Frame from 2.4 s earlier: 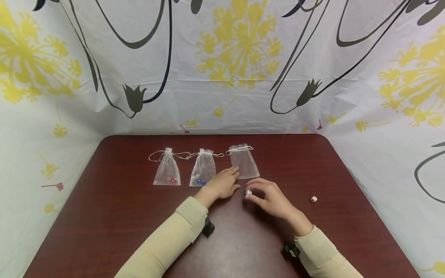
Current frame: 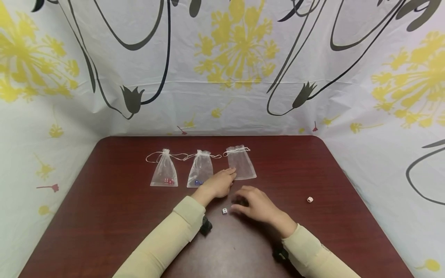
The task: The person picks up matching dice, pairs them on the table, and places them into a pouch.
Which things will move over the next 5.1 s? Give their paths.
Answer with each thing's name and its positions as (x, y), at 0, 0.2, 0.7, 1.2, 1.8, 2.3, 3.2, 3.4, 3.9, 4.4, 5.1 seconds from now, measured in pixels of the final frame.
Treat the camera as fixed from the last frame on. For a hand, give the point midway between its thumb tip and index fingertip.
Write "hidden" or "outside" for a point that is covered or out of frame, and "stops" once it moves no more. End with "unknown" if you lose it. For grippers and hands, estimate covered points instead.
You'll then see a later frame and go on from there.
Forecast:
white die: (309, 199) (309, 199) (309, 199) hidden hidden hidden (313, 200) (312, 199) (308, 197) (295, 196) (265, 203)
right hand: (236, 203) (244, 197) (267, 190) (287, 187) (304, 191) (307, 194) (312, 199) (312, 200) (308, 199) (294, 197) (265, 205)

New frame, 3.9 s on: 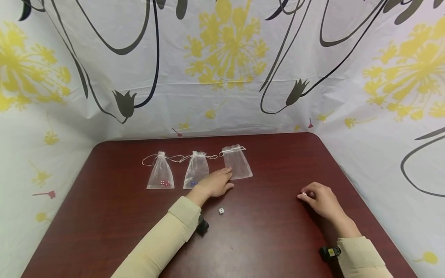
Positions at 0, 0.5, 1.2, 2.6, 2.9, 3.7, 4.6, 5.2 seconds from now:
white die: (304, 194) (290, 193) (260, 202) (235, 209) stops
sheer white drawstring pouch: (236, 162) (236, 162) (237, 162) (236, 156) (231, 156) (213, 159) (208, 170) (209, 179)
left hand: (237, 179) (239, 172) (232, 164) (232, 161) (227, 162) (207, 168) (198, 175) (201, 177)
right hand: (304, 196) (290, 195) (261, 203) (235, 214) (235, 213) (238, 185) (228, 167) (224, 171)

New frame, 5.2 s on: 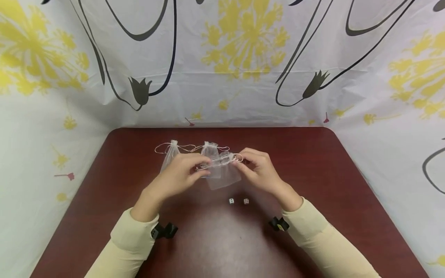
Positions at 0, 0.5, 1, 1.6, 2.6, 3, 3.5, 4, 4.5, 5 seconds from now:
white die: (232, 201) (232, 201) (232, 201) (231, 201) (234, 176) (233, 159) (220, 156) (216, 179) (212, 182) (211, 183)
sheer white drawstring pouch: (222, 171) (220, 174) (214, 169) (212, 170) (213, 171) (216, 169) (219, 167) (211, 170) (208, 172) (208, 172)
left hand: (215, 169) (213, 168) (204, 165) (204, 166) (206, 166) (210, 165) (215, 163) (211, 163) (208, 165) (208, 166)
right hand: (238, 164) (233, 171) (235, 183) (234, 204) (237, 178) (235, 161) (224, 157) (237, 162) (247, 185) (248, 200)

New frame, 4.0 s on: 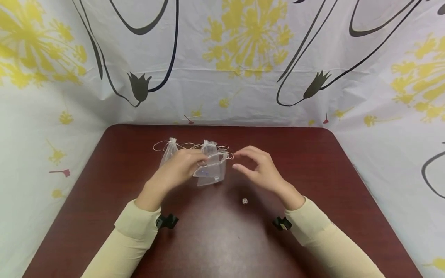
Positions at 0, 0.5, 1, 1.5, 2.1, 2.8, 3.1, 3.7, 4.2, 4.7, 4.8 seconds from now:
white die: (216, 178) (212, 182) (211, 182) (211, 183) (213, 183) (215, 179) (222, 181) (218, 178) (232, 184) (256, 168) (256, 168)
white die: (245, 201) (245, 201) (244, 201) (245, 202) (246, 182) (243, 156) (231, 151) (214, 178) (226, 184) (251, 166) (252, 167)
sheer white drawstring pouch: (211, 169) (208, 172) (208, 172) (207, 172) (210, 172) (211, 168) (217, 170) (216, 168) (226, 167) (251, 159) (251, 158)
left hand: (211, 162) (208, 165) (208, 165) (207, 165) (210, 165) (211, 162) (216, 163) (216, 160) (211, 149) (232, 151) (234, 150)
right hand: (237, 162) (247, 185) (248, 200) (248, 204) (249, 185) (245, 158) (236, 154) (235, 156) (254, 157) (279, 145) (278, 143)

